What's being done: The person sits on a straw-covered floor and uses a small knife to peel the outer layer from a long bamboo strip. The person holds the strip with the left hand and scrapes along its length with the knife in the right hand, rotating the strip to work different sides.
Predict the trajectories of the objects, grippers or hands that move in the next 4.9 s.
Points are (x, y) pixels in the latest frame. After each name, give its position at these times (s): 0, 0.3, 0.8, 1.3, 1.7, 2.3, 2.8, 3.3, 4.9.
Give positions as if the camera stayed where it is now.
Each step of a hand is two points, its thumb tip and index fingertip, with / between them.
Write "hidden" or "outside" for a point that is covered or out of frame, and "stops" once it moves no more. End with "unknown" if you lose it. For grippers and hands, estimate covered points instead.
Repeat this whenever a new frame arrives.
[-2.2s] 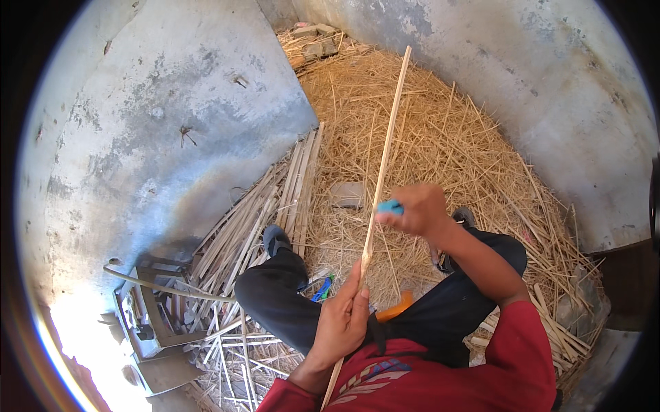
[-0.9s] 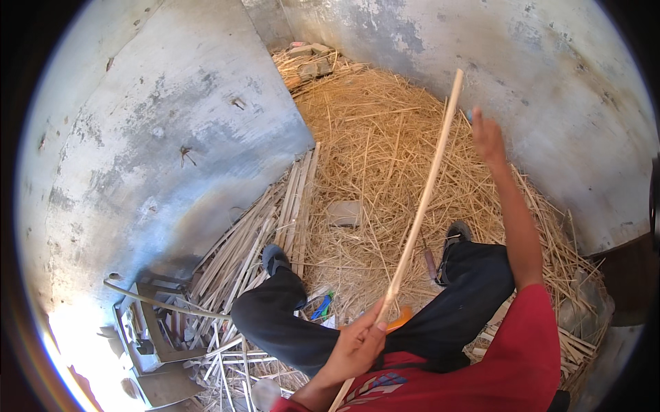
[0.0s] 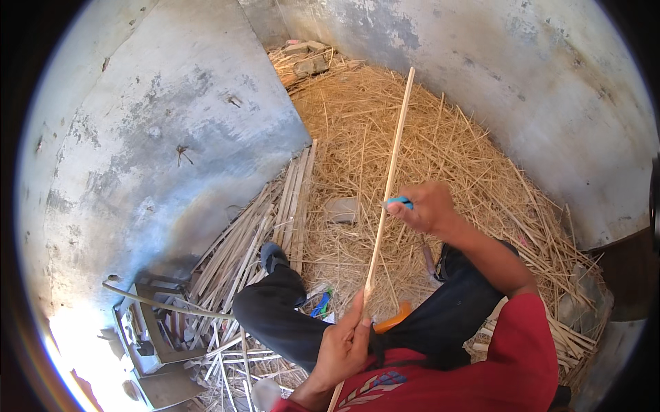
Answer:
long pale bamboo strip: (378, 241) (388, 242) (400, 246) (365, 232) (357, 243) (362, 247) (368, 240) (379, 238) (380, 240)
blue utility knife: (402, 203) (422, 165) (441, 96) (433, 150) (378, 230) (386, 187) (391, 198) (416, 130) (404, 150)
left hand: (368, 319)/(360, 289) (372, 324)/(365, 294) (378, 334)/(371, 304) (354, 319)/(350, 291) (345, 309)/(346, 281) (350, 307)/(353, 281) (359, 311)/(363, 284) (365, 320)/(369, 293) (365, 326)/(362, 296)
right hand: (389, 200)/(414, 203) (404, 166)/(427, 177) (430, 88)/(446, 110) (434, 140)/(439, 158) (361, 254)/(391, 234) (366, 211)/(393, 203) (380, 196)/(406, 193) (401, 126)/(423, 138) (405, 156)/(416, 172)

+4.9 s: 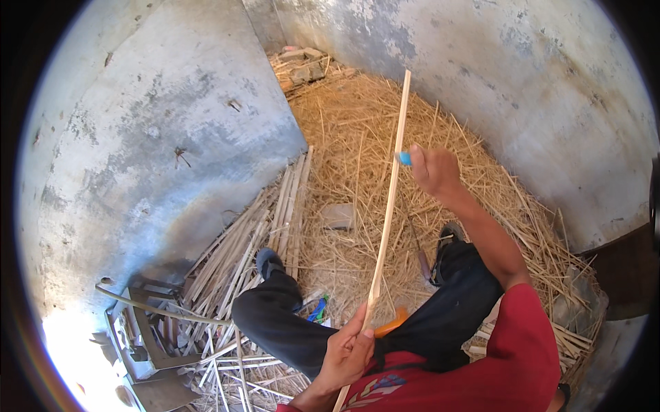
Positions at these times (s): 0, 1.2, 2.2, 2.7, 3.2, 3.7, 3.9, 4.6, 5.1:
long pale bamboo strip: (384, 245) (414, 256) (362, 243) (360, 244) (375, 239) (413, 246) (345, 231) (383, 207) (369, 203)
blue utility knife: (406, 159) (459, 99) (378, 263) (375, 202) (394, 136) (477, 47) (446, 142) (427, 165) (496, 156)
left hand: (370, 330)/(365, 301) (386, 346)/(386, 317) (353, 315)/(363, 292) (353, 320)/(362, 295) (363, 325)/(371, 300) (379, 334)/(384, 309) (341, 292)/(339, 267) (359, 249)/(366, 233) (358, 246)/(366, 261)
right hand: (408, 164)/(417, 180) (466, 92)/(468, 110) (368, 254)/(393, 250) (372, 193)/(389, 203) (401, 121)/(404, 143) (471, 47)/(471, 65) (448, 117)/(445, 145) (404, 160)/(408, 172) (466, 162)/(463, 157)

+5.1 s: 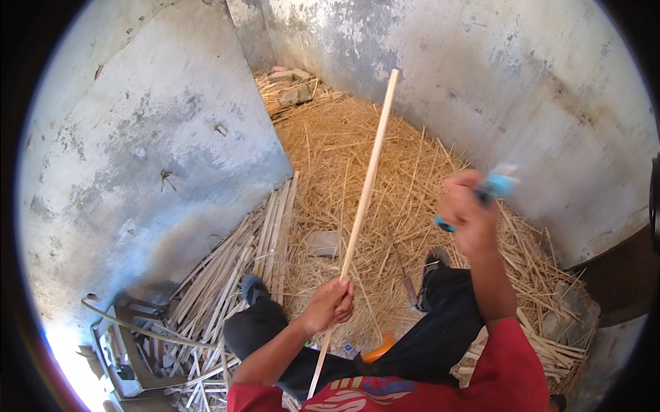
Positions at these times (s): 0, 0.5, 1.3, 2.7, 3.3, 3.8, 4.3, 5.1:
long pale bamboo strip: (355, 235) (347, 237) (345, 241) (350, 241) (349, 252) (359, 267) (350, 252) (370, 274)
blue utility knife: (485, 193) (624, 248) (615, 253) (366, 230) (367, 235) (404, 190) (382, 198) (437, 167)
left hand: (344, 277)/(352, 292) (331, 276)/(349, 289) (325, 279)/(345, 291) (349, 258)/(351, 272) (348, 278)/(344, 290) (352, 289)/(347, 302) (351, 275)/(347, 289) (360, 308)/(356, 318)

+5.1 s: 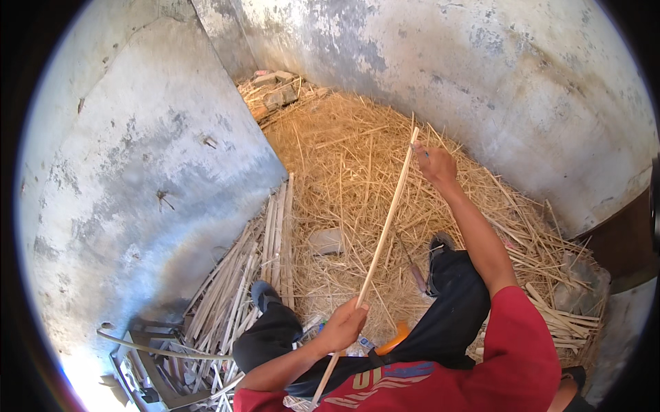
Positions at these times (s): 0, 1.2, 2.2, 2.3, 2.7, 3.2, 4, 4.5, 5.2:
long pale bamboo strip: (372, 270) (346, 268) (389, 291) (358, 271) (350, 256) (347, 259) (372, 262) (380, 279) (361, 255)
blue utility knife: (425, 154) (375, 191) (459, 156) (465, 153) (368, 231) (360, 253) (395, 175) (441, 144) (380, 227)
left hand: (367, 305)/(365, 315) (351, 289)/(351, 283) (367, 321)/(367, 315) (350, 305)/(356, 305) (348, 262)/(361, 271) (355, 282)/(353, 287) (377, 304)/(372, 304) (372, 311)/(374, 316) (363, 290)/(364, 304)
right hand: (411, 148)/(426, 166) (361, 199)/(386, 203) (477, 136)/(477, 154) (464, 143)/(466, 163) (358, 235)/(376, 231) (351, 257)/(375, 244) (394, 168)/(407, 180) (447, 135)/(452, 149) (366, 231)/(389, 228)

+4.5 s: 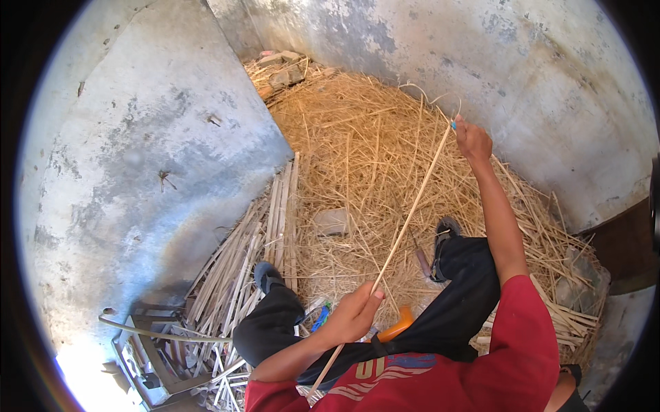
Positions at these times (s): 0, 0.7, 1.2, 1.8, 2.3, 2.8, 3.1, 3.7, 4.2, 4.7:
long pale bamboo strip: (389, 261) (370, 234) (389, 249) (394, 258) (380, 252) (398, 263) (377, 247) (383, 247) (382, 250) (427, 260)
blue utility knife: (454, 126) (391, 206) (415, 166) (423, 155) (405, 187) (425, 158) (406, 194) (409, 182) (406, 185) (449, 115)
left hand: (380, 294)/(381, 299) (371, 272)/(371, 286) (385, 293)/(376, 302) (386, 306)/(375, 314) (384, 307)/(374, 316) (391, 317)/(379, 323) (372, 295)/(371, 305) (384, 306)/(385, 288) (387, 312)/(387, 295) (401, 364)/(404, 344)
right hand: (461, 116)/(465, 132) (376, 209)/(399, 208) (395, 171)/(413, 185) (399, 165)/(418, 181) (397, 178)/(415, 194) (408, 160)/(424, 181) (390, 196)/(407, 203) (388, 189)/(409, 196) (393, 187)/(413, 192) (447, 113)/(449, 133)

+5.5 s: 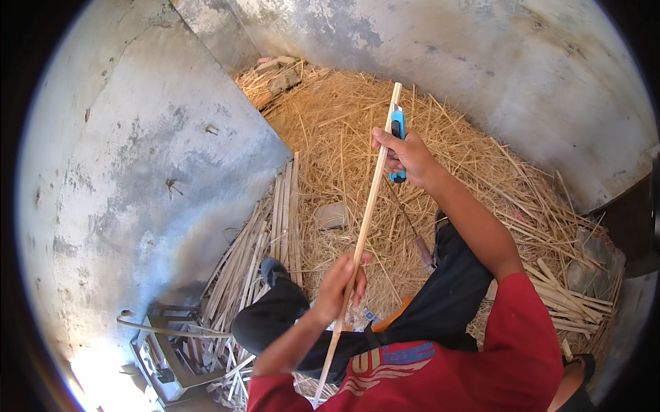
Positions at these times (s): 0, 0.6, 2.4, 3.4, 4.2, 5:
long pale bamboo strip: (362, 239) (337, 225) (348, 232) (338, 230) (340, 239) (398, 248)
blue utility knife: (398, 142) (358, 208) (371, 161) (355, 206) (358, 210) (395, 126)
left hand: (356, 264)/(370, 257) (340, 228)/(349, 226) (353, 252)/(360, 246) (343, 246)/(351, 233) (345, 257)/(350, 241) (371, 285)/(377, 263)
right hand: (378, 130)/(379, 148) (346, 224)/(376, 208) (358, 164)/(386, 160) (344, 201)/(373, 197) (346, 209)/(373, 202) (390, 123)/(410, 144)

